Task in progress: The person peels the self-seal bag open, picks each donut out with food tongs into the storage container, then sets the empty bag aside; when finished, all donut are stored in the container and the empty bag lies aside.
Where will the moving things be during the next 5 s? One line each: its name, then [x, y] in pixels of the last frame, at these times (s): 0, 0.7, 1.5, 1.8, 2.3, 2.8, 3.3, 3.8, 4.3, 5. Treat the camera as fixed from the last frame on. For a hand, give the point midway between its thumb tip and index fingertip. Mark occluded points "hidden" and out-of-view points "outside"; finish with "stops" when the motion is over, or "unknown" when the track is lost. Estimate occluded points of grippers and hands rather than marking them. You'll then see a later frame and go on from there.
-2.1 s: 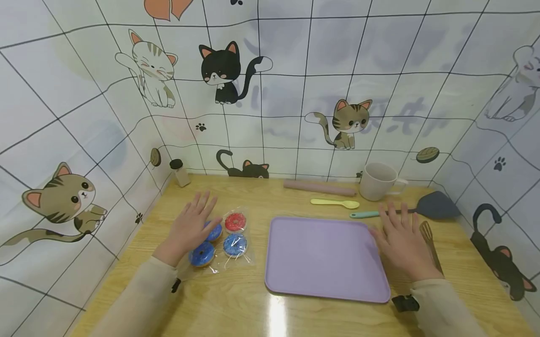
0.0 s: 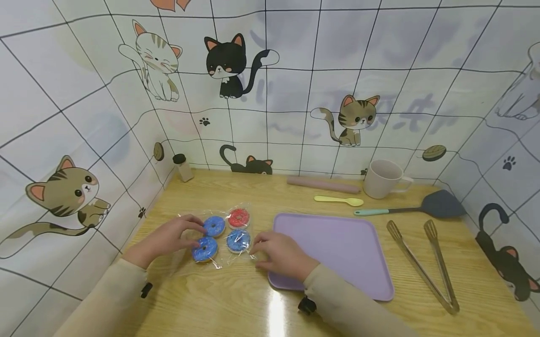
right hand: [256, 261] [256, 260] [259, 257] [258, 256] [258, 254] [258, 254] [263, 253] [267, 260] [260, 241] [255, 247]

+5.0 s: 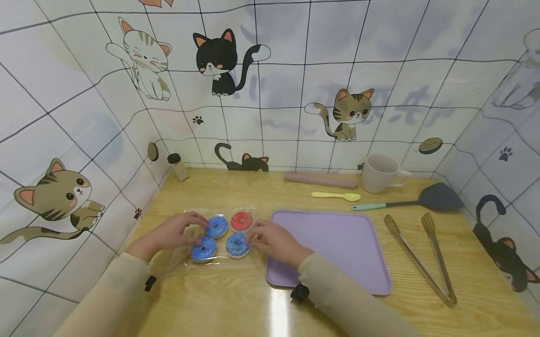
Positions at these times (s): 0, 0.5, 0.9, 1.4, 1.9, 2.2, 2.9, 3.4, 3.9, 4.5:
right hand: [251, 245] [258, 242] [265, 241] [270, 241] [271, 245] [269, 240] [258, 233] [262, 234] [268, 235] [278, 240]

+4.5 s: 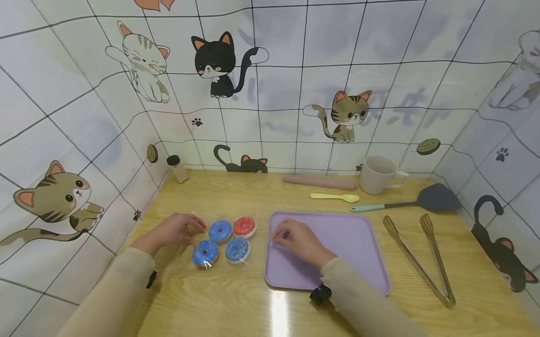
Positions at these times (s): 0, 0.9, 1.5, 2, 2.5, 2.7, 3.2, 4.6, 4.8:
left hand: [202, 238] [206, 228] [221, 235] [219, 235] [224, 238] [223, 237] [220, 233] [217, 225] [217, 225]
right hand: [276, 241] [273, 240] [265, 248] [266, 248] [268, 249] [268, 249] [269, 248] [295, 244] [313, 241]

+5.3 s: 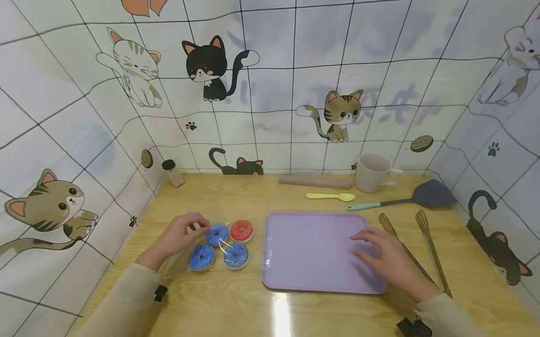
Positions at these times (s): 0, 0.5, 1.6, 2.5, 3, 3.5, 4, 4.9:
metal food tongs: [424, 253] [424, 253] [420, 255] [425, 249] [390, 244] [341, 241] [308, 241] [289, 236]
right hand: [356, 246] [398, 244] [427, 251] [433, 253] [400, 252] [353, 245] [321, 246] [298, 238]

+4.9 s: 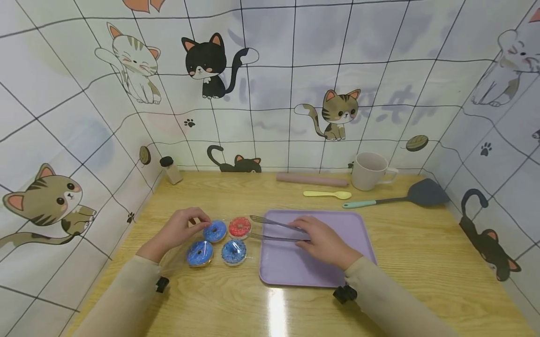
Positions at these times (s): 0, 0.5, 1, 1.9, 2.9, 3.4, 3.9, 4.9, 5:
red frosted donut: [240, 227] [240, 227] [238, 227] [259, 229] [328, 225] [342, 224] stops
metal food tongs: [287, 232] [281, 233] [279, 232] [300, 239] [376, 241] [390, 242] [388, 239] [316, 242] [310, 242]
right hand: [296, 235] [291, 235] [290, 235] [313, 242] [387, 245] [400, 246] [397, 243] [332, 248] [326, 248]

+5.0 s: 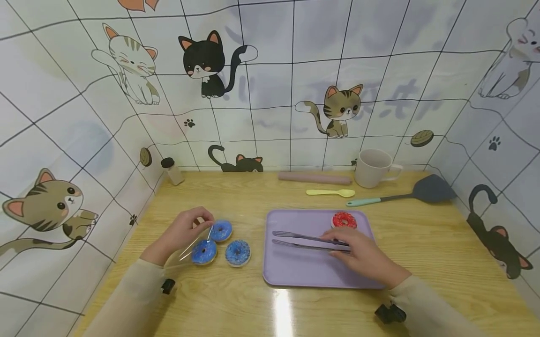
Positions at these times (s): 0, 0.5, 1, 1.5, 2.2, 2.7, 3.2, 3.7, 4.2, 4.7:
blue donut with dark sprinkles: [237, 252] [237, 252] [237, 252] [237, 252] [240, 255] [244, 253] [259, 245] [279, 237] [293, 224] [299, 222]
metal food tongs: [313, 242] [295, 243] [286, 247] [280, 248] [283, 251] [287, 251] [303, 247] [324, 242] [336, 233] [342, 232]
right hand: [329, 247] [307, 245] [296, 248] [289, 249] [293, 252] [298, 252] [315, 249] [336, 245] [347, 238] [352, 235]

